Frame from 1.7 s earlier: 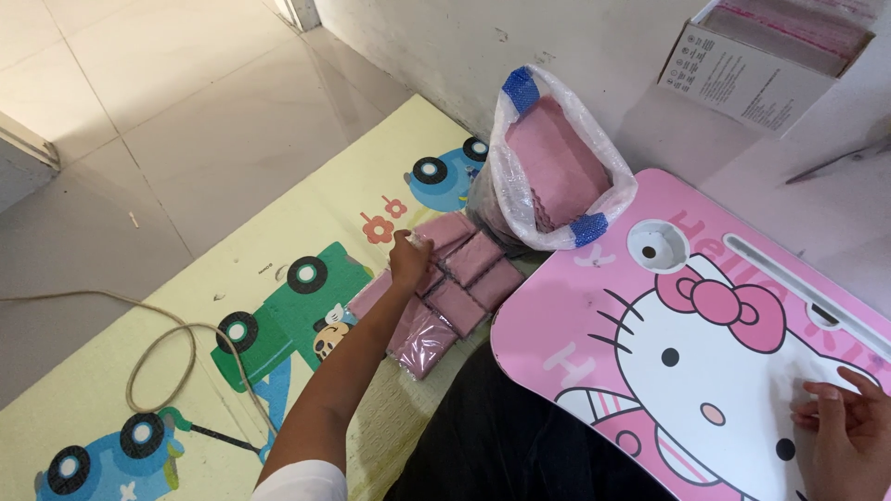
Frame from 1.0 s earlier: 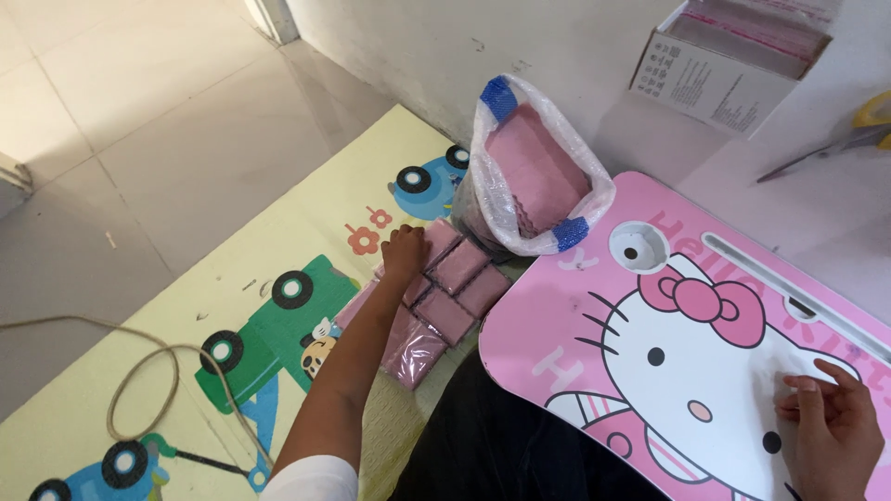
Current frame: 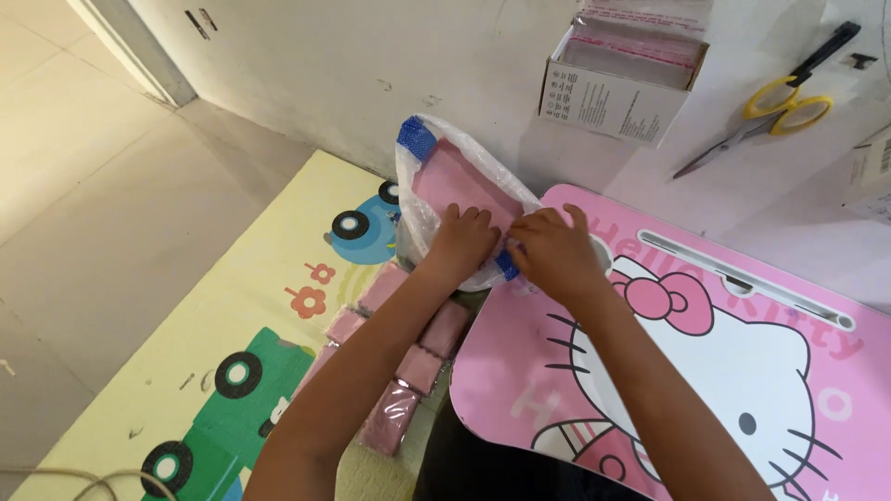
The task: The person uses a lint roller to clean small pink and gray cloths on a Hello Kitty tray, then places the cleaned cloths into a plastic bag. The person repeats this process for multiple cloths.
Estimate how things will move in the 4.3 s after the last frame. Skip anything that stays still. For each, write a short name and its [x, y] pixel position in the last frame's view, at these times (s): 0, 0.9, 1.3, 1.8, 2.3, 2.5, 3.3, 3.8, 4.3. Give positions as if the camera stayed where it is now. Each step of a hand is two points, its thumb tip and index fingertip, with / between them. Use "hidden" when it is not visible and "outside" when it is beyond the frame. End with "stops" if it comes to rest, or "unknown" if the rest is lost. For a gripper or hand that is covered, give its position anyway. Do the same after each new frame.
gray cloth with scalloped edges: hidden [558, 237] [737, 445] [692, 417] [675, 406] [678, 407] [681, 406] [675, 399] [668, 395]
blue lint roller: hidden outside outside outside outside outside outside outside [707, 327]
left hand: [484, 237]/[488, 238] [533, 197]/[539, 191] [717, 334]/[744, 301] [673, 352]/[683, 334] [675, 330]/[660, 318] [677, 331]/[663, 321] [674, 326]/[672, 319] [671, 322]/[667, 317] [640, 273]/[652, 269]
right hand: [512, 246]/[509, 237] [625, 231]/[628, 222] [840, 372]/[860, 342] [769, 379]/[767, 361] outside outside outside outside [707, 371]/[706, 335]

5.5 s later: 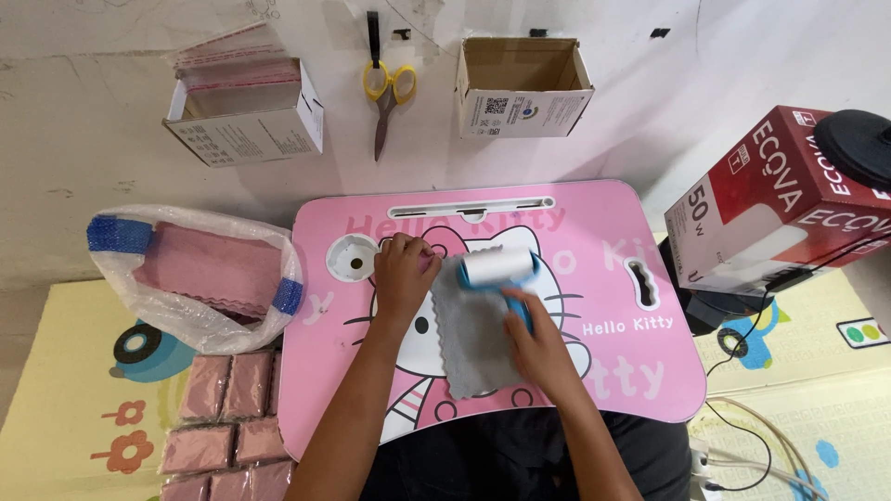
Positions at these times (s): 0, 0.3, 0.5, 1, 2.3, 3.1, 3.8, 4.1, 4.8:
blue lint roller: [501, 281] [548, 381] [540, 388] [488, 359] [516, 367] [490, 261] [509, 337] [456, 262] [540, 382]
left hand: [437, 255]/[427, 255] [442, 258]/[430, 256] [444, 259]/[431, 257] [438, 259]/[428, 257] [437, 258]/[433, 252] [429, 254]/[430, 249] [437, 258]/[432, 254] [406, 238]/[414, 232] [439, 257]/[433, 245]
right hand: [512, 312]/[503, 292] [577, 428]/[556, 414] [582, 425]/[559, 414] [520, 383]/[500, 377] [532, 408]/[517, 391] [503, 283]/[487, 279] [532, 365]/[515, 358] [474, 283]/[461, 278] [580, 409]/[564, 411]

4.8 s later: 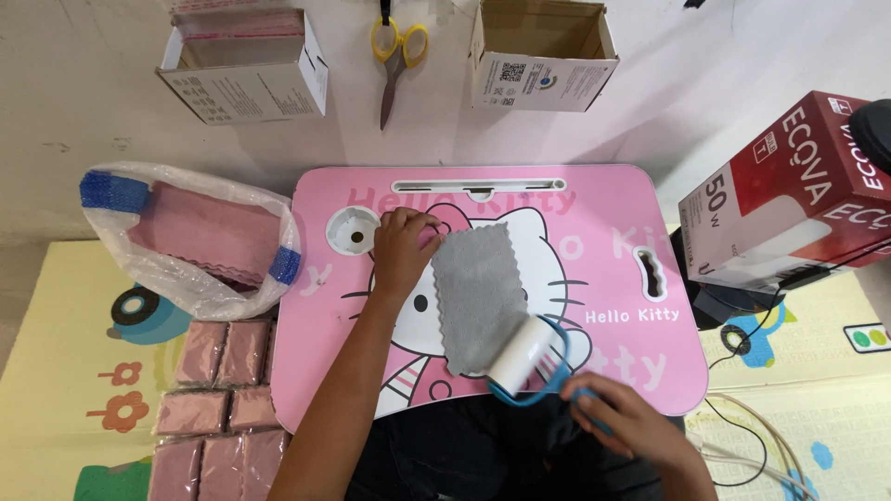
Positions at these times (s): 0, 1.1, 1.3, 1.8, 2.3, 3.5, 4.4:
blue lint roller: [539, 369] [485, 303] [458, 241] [513, 354] [500, 288] [464, 259] [517, 352]
left hand: [443, 236]/[437, 224] [428, 228]/[434, 218] [405, 214]/[416, 204] [437, 234]/[441, 226] [435, 232]/[437, 225] [418, 217]/[423, 210] [437, 233]/[432, 223]
right hand: [578, 398]/[561, 399] [501, 326]/[485, 337] [475, 262]/[461, 260] [531, 387]/[511, 394] [505, 318]/[485, 316] [486, 281]/[469, 280] [527, 391]/[509, 380]

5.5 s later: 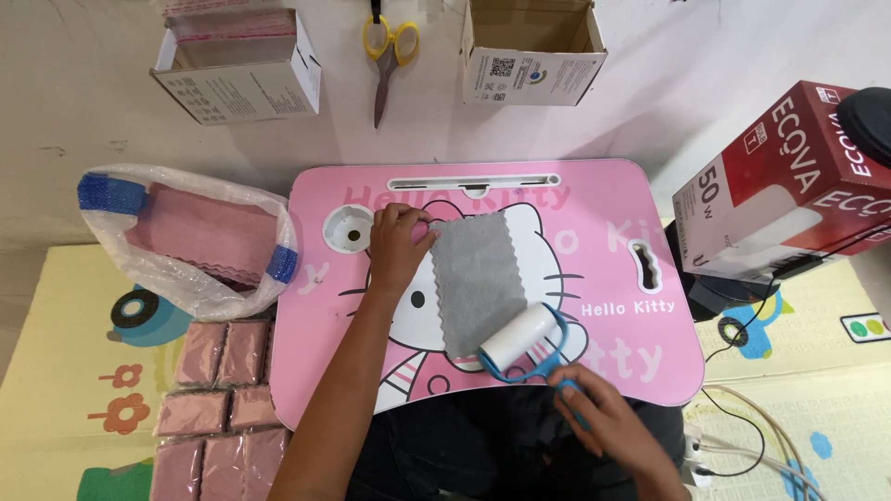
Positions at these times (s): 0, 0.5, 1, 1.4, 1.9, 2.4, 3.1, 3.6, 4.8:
blue lint roller: [532, 354] [486, 313] [508, 333] [454, 219] [519, 354] [494, 252] [537, 354] [459, 238] [456, 312]
left hand: [434, 232]/[429, 221] [432, 233]/[427, 222] [436, 233]/[429, 220] [399, 206]/[411, 201] [429, 231]/[430, 226] [427, 228]/[429, 222] [434, 230]/[430, 218] [410, 208]/[417, 202] [430, 233]/[430, 223]
right hand: [565, 391]/[546, 386] [520, 341]/[504, 345] [524, 362]/[507, 369] [470, 232]/[457, 236] [537, 401]/[519, 389] [505, 278]/[488, 271] [559, 391]/[539, 389] [480, 253]/[465, 262] [494, 321]/[481, 331]

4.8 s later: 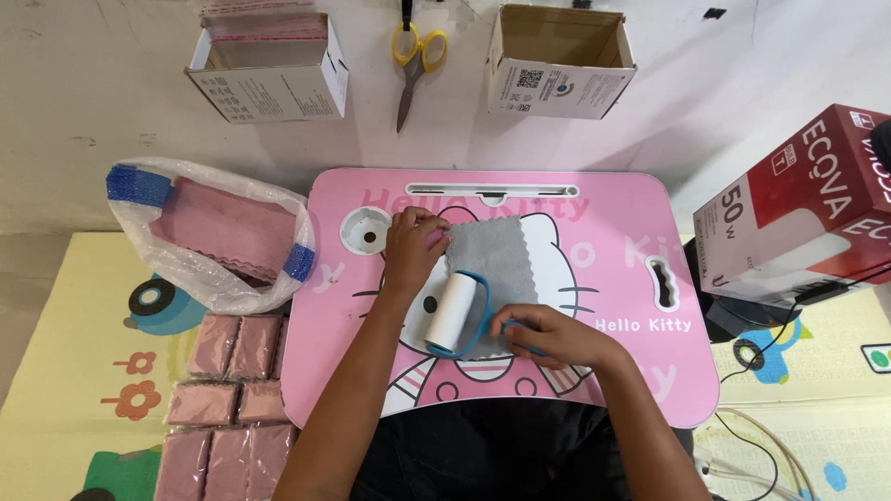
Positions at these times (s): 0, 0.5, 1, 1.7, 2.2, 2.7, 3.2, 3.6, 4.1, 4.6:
blue lint roller: [471, 319] [547, 367] [478, 235] [531, 363] [514, 228] [539, 352] [496, 279] [477, 248] [529, 355] [507, 219]
left hand: [447, 238]/[447, 228] [452, 237]/[450, 226] [424, 213]/[430, 204] [448, 235]/[451, 223] [449, 235]/[450, 223] [447, 236]/[448, 227] [435, 224]/[437, 207] [419, 219]/[430, 208] [447, 233]/[447, 225] [444, 234]/[445, 225]
right hand: [508, 331]/[495, 340] [578, 406]/[560, 405] [494, 252]/[481, 255] [548, 404]/[530, 393] [521, 250]/[510, 242] [551, 401]/[531, 384] [515, 305]/[503, 300] [497, 272]/[484, 267] [538, 396]/[522, 378] [516, 240]/[504, 233]

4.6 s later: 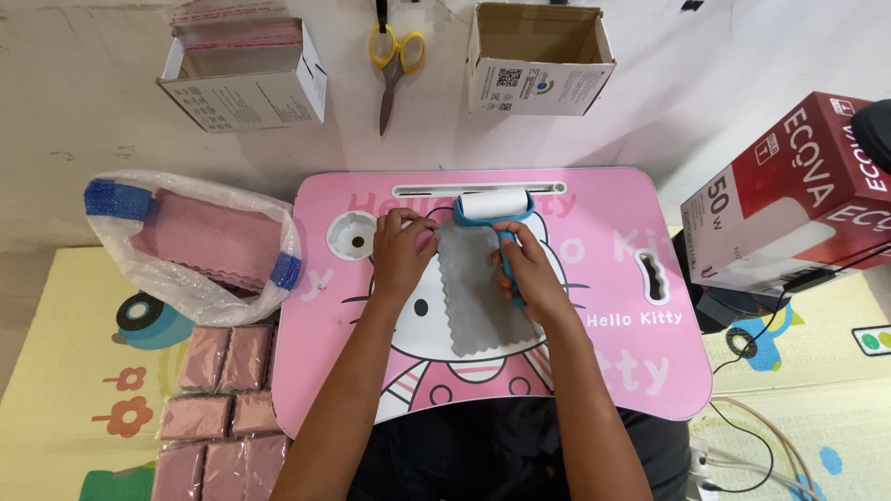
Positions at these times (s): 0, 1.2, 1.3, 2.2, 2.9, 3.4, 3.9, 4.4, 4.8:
blue lint roller: [496, 217] [460, 235] [454, 225] [517, 335] [503, 265] [526, 332] [460, 226] [543, 347] [491, 318]
left hand: [434, 235]/[435, 226] [412, 215]/[419, 208] [408, 213]/[415, 206] [436, 236]/[436, 228] [433, 238]/[432, 227] [435, 238]/[433, 228] [409, 217]/[417, 206] [436, 236]/[437, 228] [436, 237]/[437, 228]
right hand: [506, 238]/[494, 231] [476, 250]/[466, 249] [468, 243]/[458, 240] [526, 374]/[511, 362] [513, 294]/[497, 289] [552, 365]/[534, 358] [477, 241]/[464, 240] [579, 376]/[562, 381] [523, 329]/[514, 340]

